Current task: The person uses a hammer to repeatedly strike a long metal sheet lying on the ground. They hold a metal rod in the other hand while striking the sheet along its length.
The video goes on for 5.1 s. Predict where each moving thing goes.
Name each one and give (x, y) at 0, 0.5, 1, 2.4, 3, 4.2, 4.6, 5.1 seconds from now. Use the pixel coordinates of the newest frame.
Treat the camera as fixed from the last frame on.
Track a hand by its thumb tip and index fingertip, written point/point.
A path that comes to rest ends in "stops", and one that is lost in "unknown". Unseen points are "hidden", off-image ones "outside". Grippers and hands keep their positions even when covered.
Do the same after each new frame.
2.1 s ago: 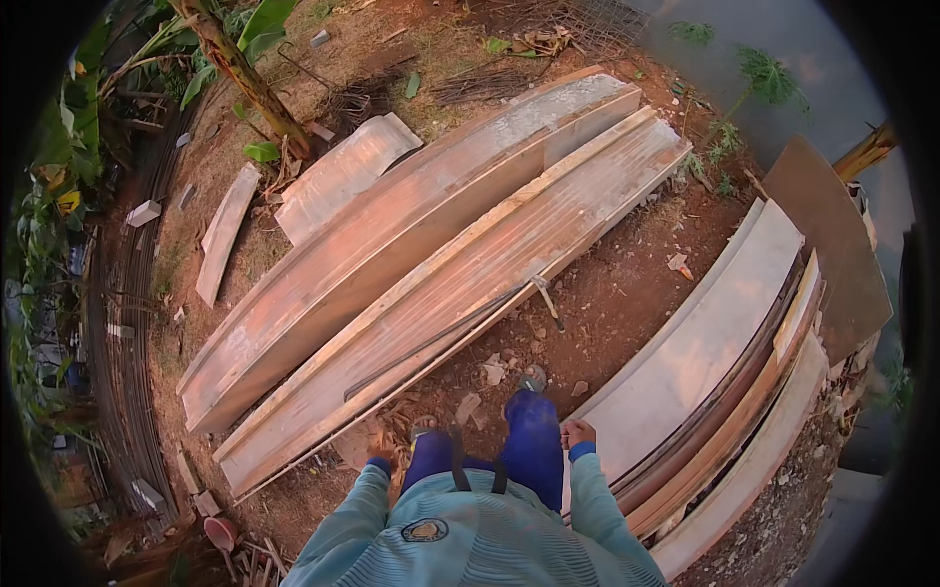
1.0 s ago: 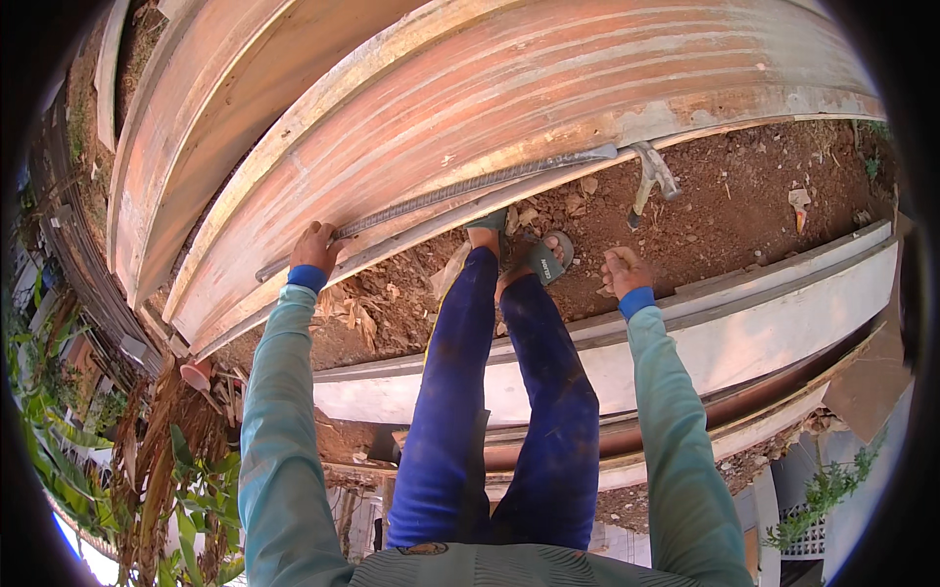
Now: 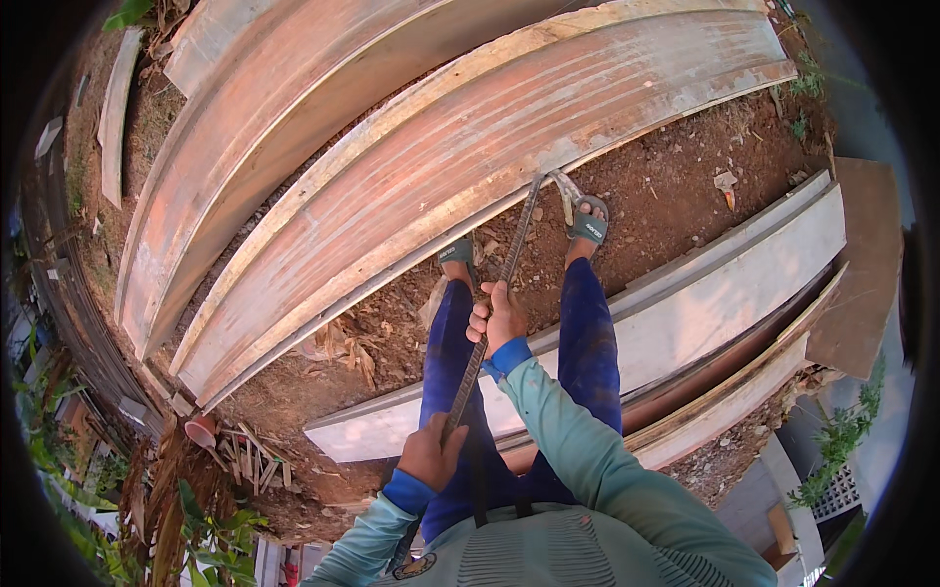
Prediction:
ribbed steel pry bar: (482, 345) (496, 354) (514, 357) (559, 332) (550, 326) (558, 329) (558, 322) (544, 324)
claw hammer: (567, 198) (567, 198) (567, 198) (570, 201) (565, 194) (567, 204) (576, 198) (622, 189)
left hand: (463, 428)/(449, 429) (516, 433)/(505, 452) (578, 406)/(577, 436) (583, 467)/(571, 473) (570, 461)/(556, 467) (584, 458)/(571, 468) (572, 445)/(562, 460) (545, 447)/(536, 460)
right hand: (504, 282)/(484, 287) (507, 269)/(492, 283) (507, 252)/(496, 273) (551, 214)/(559, 212) (558, 213)/(563, 222) (557, 224)/(568, 237) (572, 226)/(582, 244) (599, 191)/(598, 207)

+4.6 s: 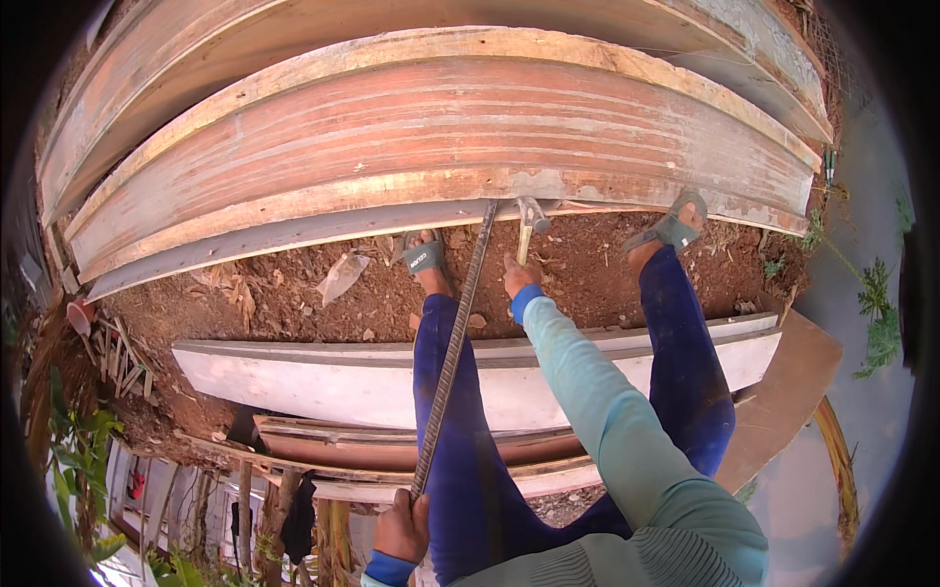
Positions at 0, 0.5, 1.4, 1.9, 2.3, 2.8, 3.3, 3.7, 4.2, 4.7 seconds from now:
ribbed steel pry bar: (451, 360) (435, 357) stops
claw hammer: (527, 232) (584, 250) (581, 230) (587, 222) (584, 228) (588, 237) (587, 232) (589, 224) (590, 241) (579, 227)
left hand: (425, 500)/(411, 509) (397, 494)/(384, 501) (392, 500)/(375, 507) (395, 496)/(382, 501) (384, 496)/(372, 503) (381, 496)/(367, 505) (383, 493)/(371, 499) (404, 492)/(393, 494) (389, 492)/(377, 497) (394, 491)/(382, 495)
right hand: (507, 255)/(509, 275) (556, 236)/(546, 250) (557, 236)/(559, 243) (563, 244)/(566, 259) (559, 234)/(551, 247) (557, 235)/(551, 248) (555, 238)/(554, 250) (560, 252)/(559, 268) (554, 234)/(550, 254) (553, 238)/(553, 250)

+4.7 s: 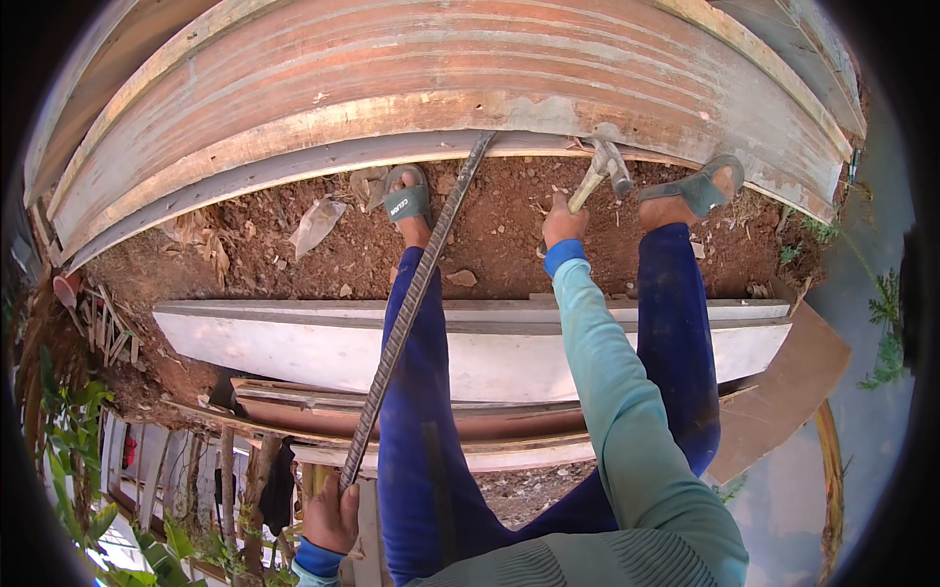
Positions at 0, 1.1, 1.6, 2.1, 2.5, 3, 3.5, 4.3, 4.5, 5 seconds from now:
ribbed steel pry bar: (401, 323) (456, 333) (477, 350) (524, 384) (496, 337) (486, 330) (476, 319) (469, 310) (465, 310) (444, 304)
claw hammer: (592, 179) (566, 162) (548, 162) (554, 160) (545, 171) (627, 199) (628, 188) (612, 174) (650, 193) (650, 180)
left hand: (355, 487)/(344, 488) (413, 539)/(393, 549) (444, 549)/(424, 563) (483, 564)/outside (484, 523)/(461, 537) (472, 512)/(455, 523) (472, 518)/(453, 526) (457, 502)/(444, 516) (454, 508)/(439, 517) (437, 520)/(401, 511)
right hand: (560, 190)/(559, 204) (545, 201)/(549, 206) (537, 198)/(537, 208) (538, 193)/(538, 205) (536, 188)/(531, 206) (608, 194)/(598, 199) (608, 174)/(601, 179) (604, 187)/(596, 198) (629, 176)/(617, 191) (629, 181)/(620, 191)

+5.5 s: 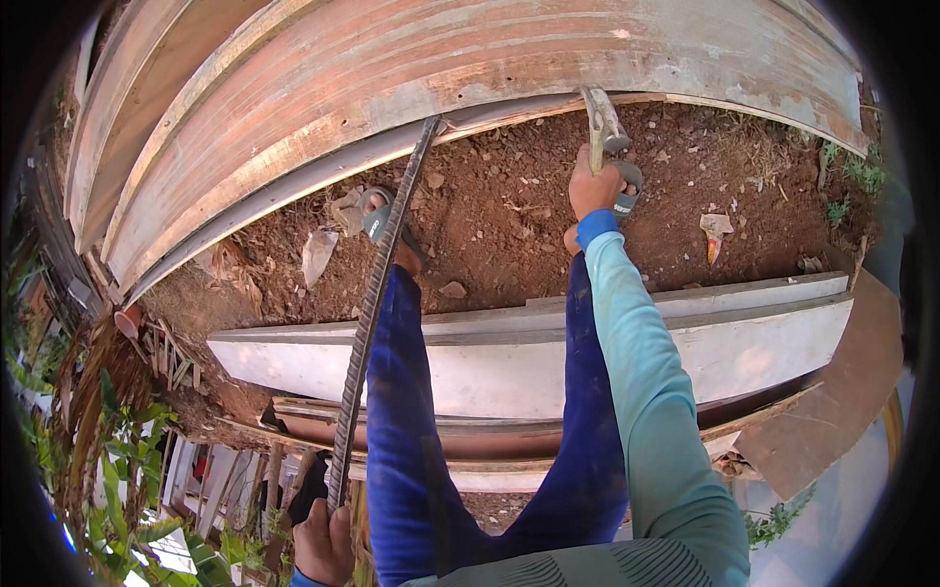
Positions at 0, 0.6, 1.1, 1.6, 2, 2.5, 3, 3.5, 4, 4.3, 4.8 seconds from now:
ribbed steel pry bar: (369, 313) (376, 318) (372, 314) (385, 352) (420, 328) (402, 291) (447, 302) (452, 303) stops
claw hammer: (599, 139) (606, 143) (598, 142) (572, 142) (561, 136) (553, 139) (579, 148) (591, 145) (636, 141) (624, 148) (627, 134)
left hand: (342, 510)/(331, 505) (346, 505)/(339, 522) (344, 506)/(340, 523) (349, 584)/outside (351, 560)/(345, 576) (315, 564)/(300, 586) (410, 513)/(393, 510) (411, 510)/(398, 520) (405, 519)/(384, 510) (401, 520)/(379, 506) (407, 507)/(394, 512)
right hand: (582, 149)/(580, 159) (588, 152)/(589, 163) (589, 158)/(593, 172) (576, 162)/(576, 166) (571, 163)/(570, 166) (566, 156)/(562, 164) (574, 161)/(570, 169) (576, 153)/(573, 163) (602, 137)/(595, 158) (605, 147)/(602, 155) (614, 160)/(614, 175)

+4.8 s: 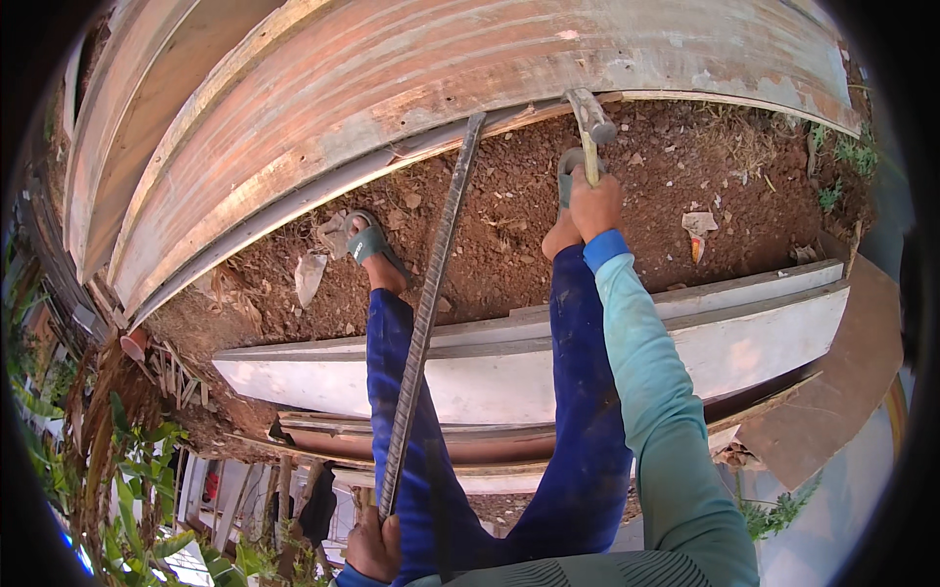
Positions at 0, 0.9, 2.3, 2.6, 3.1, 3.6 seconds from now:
ribbed steel pry bar: (425, 318) (343, 300) (411, 321) (405, 323) (383, 337) (452, 323)
claw hammer: (590, 141) (575, 156) (574, 144) (577, 151) (562, 153) (562, 157)
left hand: (391, 514)/(380, 519) (241, 534)/(224, 550) (370, 535)/(353, 526) (355, 528)/(343, 533) outside (452, 521)/(440, 526)
right hand: (578, 170)/(581, 184) (568, 175)/(568, 182) (580, 166)/(577, 169) (581, 165)/(579, 173) (570, 163)/(571, 171) (565, 165)/(562, 173)

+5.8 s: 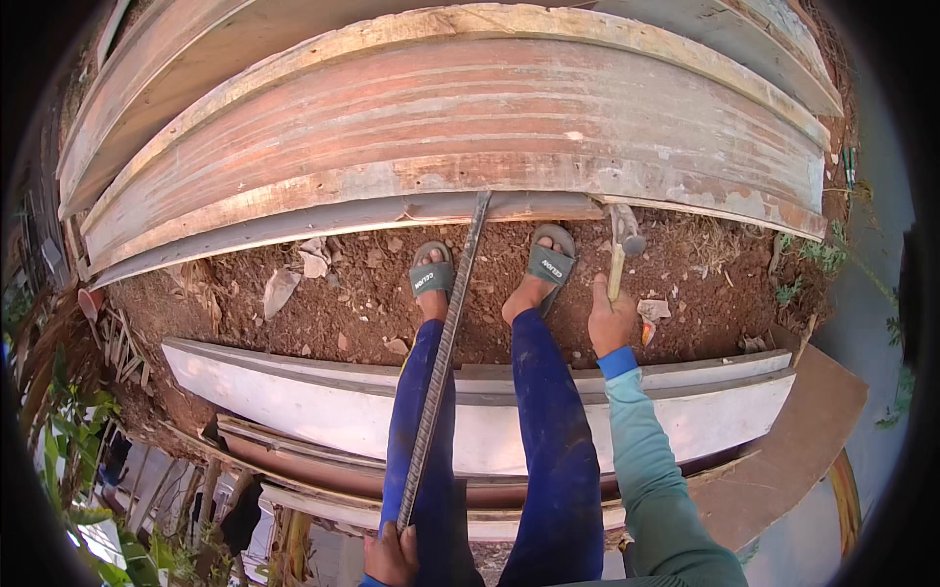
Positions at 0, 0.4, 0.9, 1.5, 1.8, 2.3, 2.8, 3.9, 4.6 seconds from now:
ribbed steel pry bar: (442, 362) (435, 356) (442, 362) (426, 377) (395, 411) (531, 400) (550, 383) (530, 373) (481, 368)
claw hammer: (618, 258) (586, 249) (706, 221) (627, 260) (661, 300) (684, 315) (676, 273) (683, 263) (624, 224)
left hand: (410, 524)/(398, 525) (401, 515)/(391, 515) (408, 512)/(399, 514) (389, 536)/(383, 537) (358, 571)/(353, 581) (470, 583)/outside (517, 579)/outside outside outside
right hand: (589, 274)/(584, 294) (567, 274)/(568, 294) (676, 272)/(661, 262) (619, 308)/(619, 319) (646, 337)/(637, 354) (676, 352)/(667, 369) (676, 302)/(658, 325) (684, 294)/(664, 315) (612, 245)/(603, 257)

